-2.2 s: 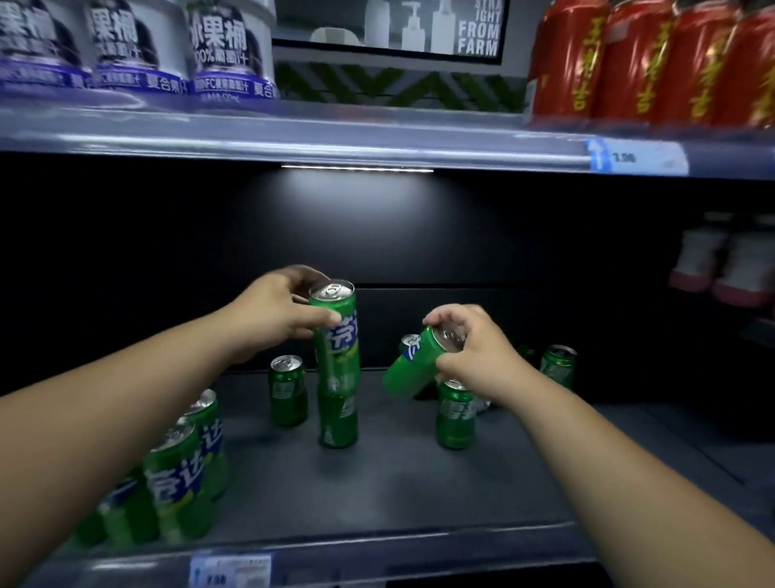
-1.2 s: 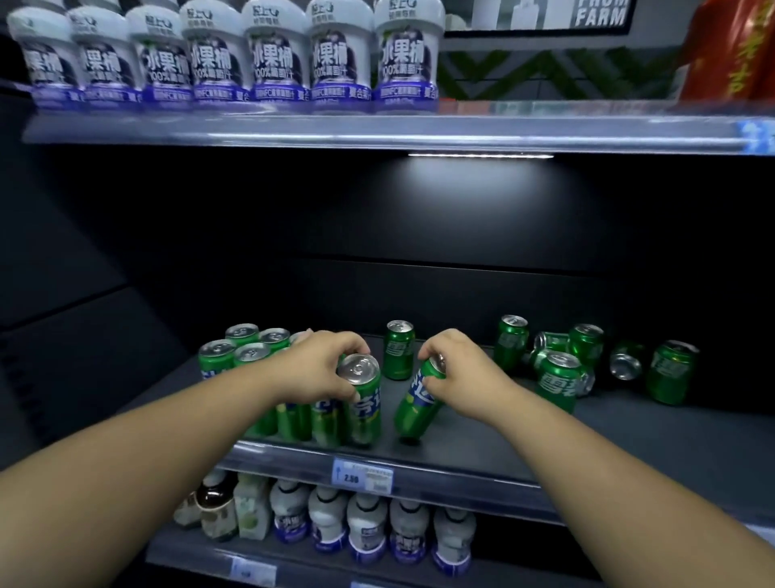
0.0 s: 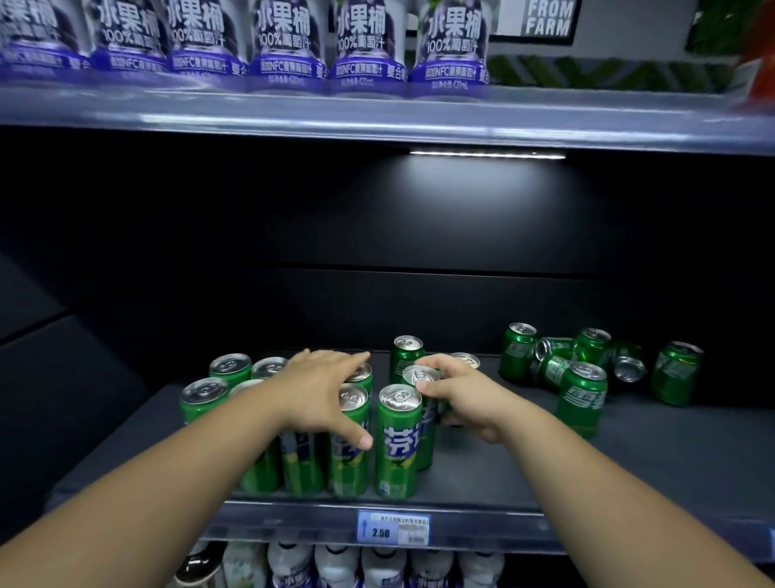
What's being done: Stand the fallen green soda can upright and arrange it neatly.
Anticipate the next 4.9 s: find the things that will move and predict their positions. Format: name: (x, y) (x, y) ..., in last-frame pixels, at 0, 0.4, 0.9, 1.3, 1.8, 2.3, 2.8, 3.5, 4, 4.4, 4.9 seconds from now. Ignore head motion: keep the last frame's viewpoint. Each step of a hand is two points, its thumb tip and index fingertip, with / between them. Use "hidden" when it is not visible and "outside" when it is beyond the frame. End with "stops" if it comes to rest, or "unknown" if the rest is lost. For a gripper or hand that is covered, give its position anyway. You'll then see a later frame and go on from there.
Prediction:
tall green Fanta can: (398, 443) (398, 443) (391, 442) (389, 444) (389, 443) (414, 425) stops
tall green Fanta can: (424, 415) (396, 377) stops
short green Sprite can: (464, 365) (464, 365) (464, 365) (464, 365) (464, 365) (464, 365) (474, 395) (508, 422) (527, 460) (534, 465) (535, 462)
short green Sprite can: (581, 399) (581, 399) (581, 399) (581, 399) (581, 399) (581, 399) (586, 400) (559, 413) (571, 457) stops
left hand: (371, 445)/(367, 348) (377, 441)/(379, 353) (378, 443)/(380, 358) (367, 457)/(380, 361) (364, 459)/(380, 360) (458, 388)/(456, 337) (499, 399)/(486, 347) (512, 421)/(514, 383) (526, 462)/(542, 417) (552, 465)/(551, 410) (544, 460)/(559, 414)
right hand: (415, 385)/(410, 373) (393, 377)/(384, 362) (391, 470)/(391, 412) (375, 463)/(398, 428) (376, 490)/(398, 445) (498, 454)/(508, 423) (595, 403)/(596, 373) (566, 412)/(547, 369) (584, 461)/(556, 409) (586, 471)/(559, 410) (581, 469)/(559, 407)

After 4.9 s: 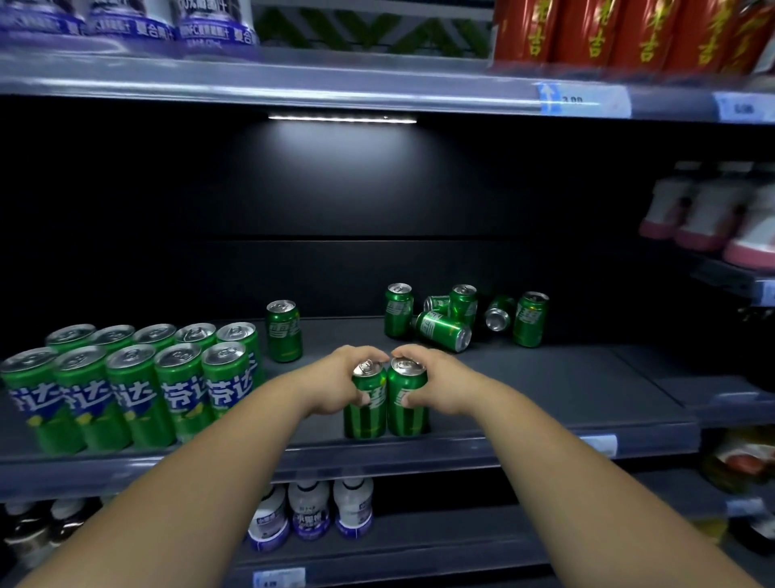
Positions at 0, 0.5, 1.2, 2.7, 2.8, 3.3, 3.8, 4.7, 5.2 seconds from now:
short green Sprite can: (283, 331) (283, 331) (285, 328) (361, 348) (364, 350) (361, 348) (361, 346) (363, 347) (367, 344)
short green Sprite can: (398, 310) (398, 310) (397, 311) (432, 359) (437, 363) (434, 360) (412, 348) (400, 352) (406, 358)
left hand: (368, 397)/(388, 357) (368, 401)/(374, 338) (285, 316)/(294, 282) (352, 353)/(369, 328) (350, 351)/(371, 330) (353, 356)/(364, 327) (349, 353)/(364, 332) (337, 353)/(367, 342) (352, 345)/(370, 342)
right hand: (400, 401)/(391, 351) (386, 367)/(385, 343) (390, 307)/(390, 279) (436, 353)/(421, 318) (442, 357)/(428, 324) (438, 356)/(426, 317) (417, 353)/(404, 319) (409, 353)/(391, 337) (416, 354)/(411, 323)

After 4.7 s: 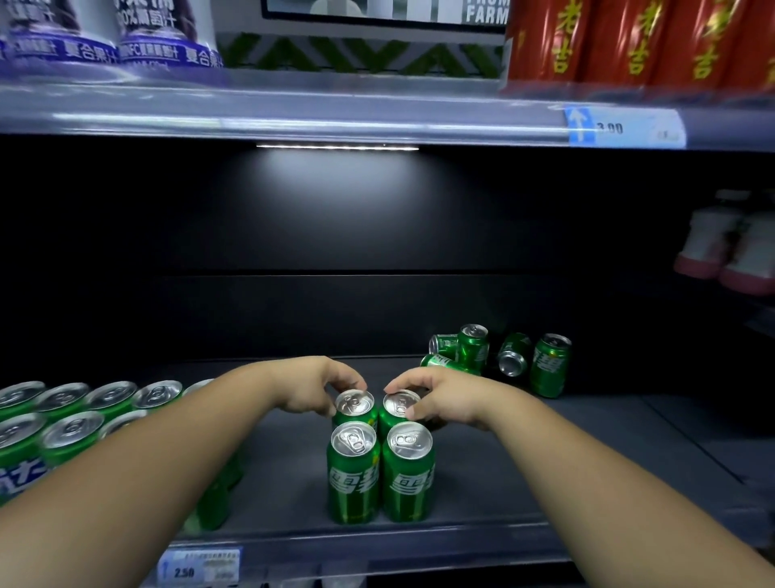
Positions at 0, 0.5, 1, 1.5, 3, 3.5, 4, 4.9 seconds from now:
short green Sprite can: (472, 348) (472, 348) (472, 348) (472, 348) (493, 388) (467, 464) (460, 468) (452, 467)
short green Sprite can: (550, 365) (550, 365) (550, 365) (550, 365) (544, 385) (524, 455) (512, 466) (507, 469)
left hand: (325, 415)/(360, 401) (342, 406)/(364, 401) (405, 394)/(418, 373) (453, 378)/(455, 355) (501, 380)/(500, 347) (477, 462)/(483, 412) (485, 470)/(474, 419) (474, 458)/(466, 408)
right hand: (410, 415)/(388, 395) (417, 417)/(412, 377) (497, 425)/(491, 390) (528, 393)/(532, 365) (543, 381)/(525, 350) (526, 451)/(499, 397) (519, 464)/(503, 407) (515, 459)/(484, 422)

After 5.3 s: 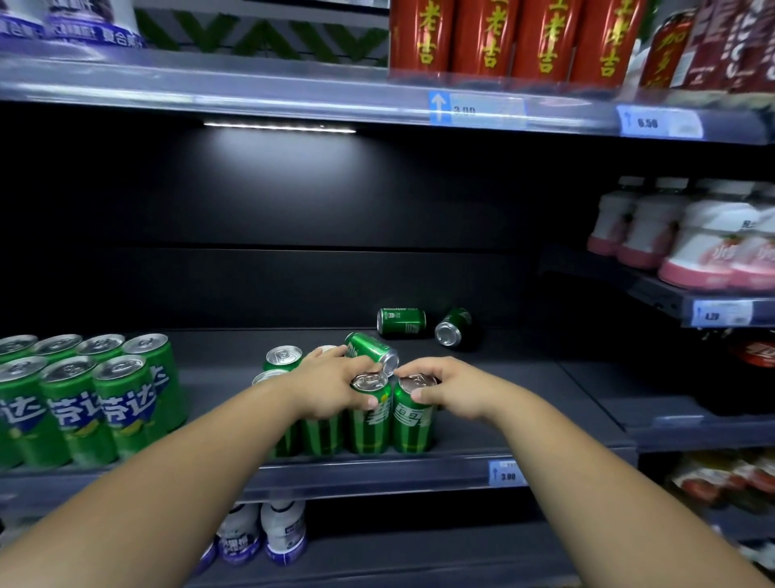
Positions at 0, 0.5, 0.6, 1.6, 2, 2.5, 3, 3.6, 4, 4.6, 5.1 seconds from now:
short green Sprite can: (372, 353) (372, 353) (372, 353) (397, 339) (381, 334) (360, 321) (340, 320) (344, 320) (344, 322) (374, 342) (391, 345)
short green Sprite can: (401, 321) (401, 321) (401, 321) (401, 321) (401, 321) (401, 321) (399, 325) (383, 330) (383, 328) (429, 348) (443, 349)
left hand: (379, 398)/(381, 362) (376, 400)/(380, 369) (379, 399)/(379, 371) (348, 326)/(348, 312) (363, 325)/(355, 302) (359, 307)/(353, 294) (350, 316)/(346, 294) (353, 322)/(352, 301) (352, 325)/(352, 305) (380, 344)/(386, 319) (399, 342)/(402, 326)
right hand: (414, 398)/(394, 376) (404, 388)/(398, 372) (405, 388)/(400, 374) (398, 345)/(411, 318) (381, 348)/(390, 324) (361, 337)/(374, 312) (381, 316)/(423, 296) (385, 341)/(400, 310) (383, 337)/(401, 316) (413, 341)/(422, 317) (433, 329)/(437, 322)

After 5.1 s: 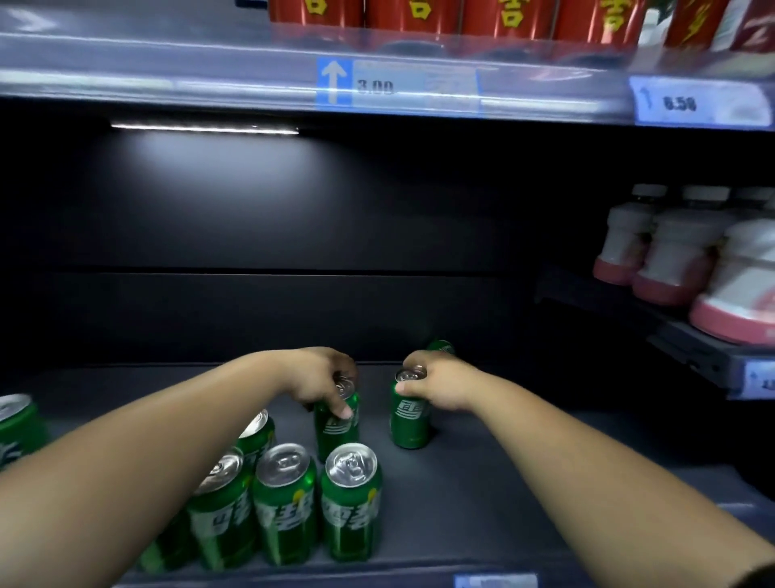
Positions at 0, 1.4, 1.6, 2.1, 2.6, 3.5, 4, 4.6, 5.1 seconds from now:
short green Sprite can: (337, 418) (301, 461) stops
short green Sprite can: (411, 410) (359, 450) (354, 452) (361, 453) stops
short green Sprite can: (440, 349) (440, 349) (440, 349) (440, 349) (425, 370) (402, 389) (399, 416) (412, 453) (422, 516)
left hand: (345, 417)/(352, 389) (284, 455)/(323, 436) (284, 459)/(320, 435) (335, 495)/(343, 432) (403, 474)/(388, 422) (402, 470)/(385, 425) (404, 470)/(378, 424) (353, 575)/(343, 436) outside/(328, 461)
right hand: (394, 391)/(401, 377) (352, 449)/(347, 421) (350, 449)/(341, 426) (379, 423)/(392, 397) (419, 380)/(434, 355) (398, 410)/(410, 343) (403, 433)/(401, 383) (415, 472)/(401, 427) (416, 548)/(413, 465)

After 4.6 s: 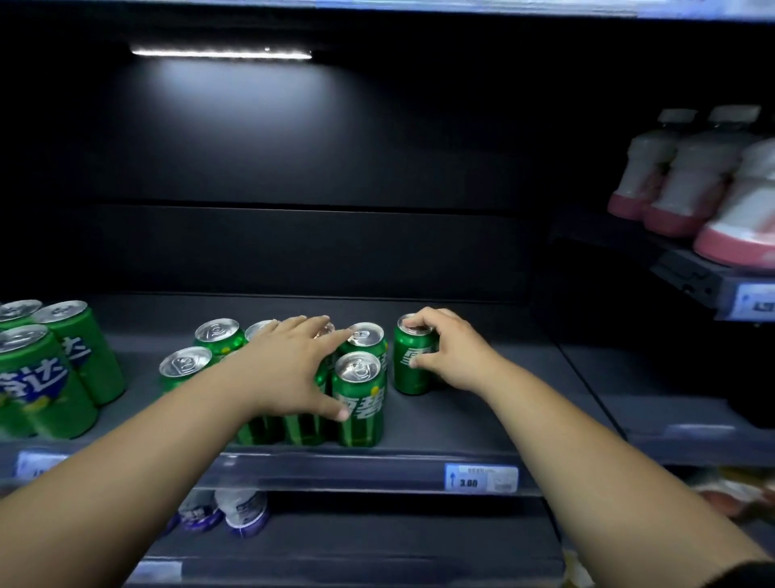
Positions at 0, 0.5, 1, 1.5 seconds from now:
short green Sprite can: (414, 355) (408, 402) (408, 405) (414, 405)
left hand: (350, 416)/(354, 324) (337, 435)/(340, 343) (349, 440)/(362, 342) (345, 450)/(346, 349)
right hand: (413, 365)/(405, 328) (402, 410)/(408, 351) (406, 435)/(417, 353) (402, 440)/(428, 350)

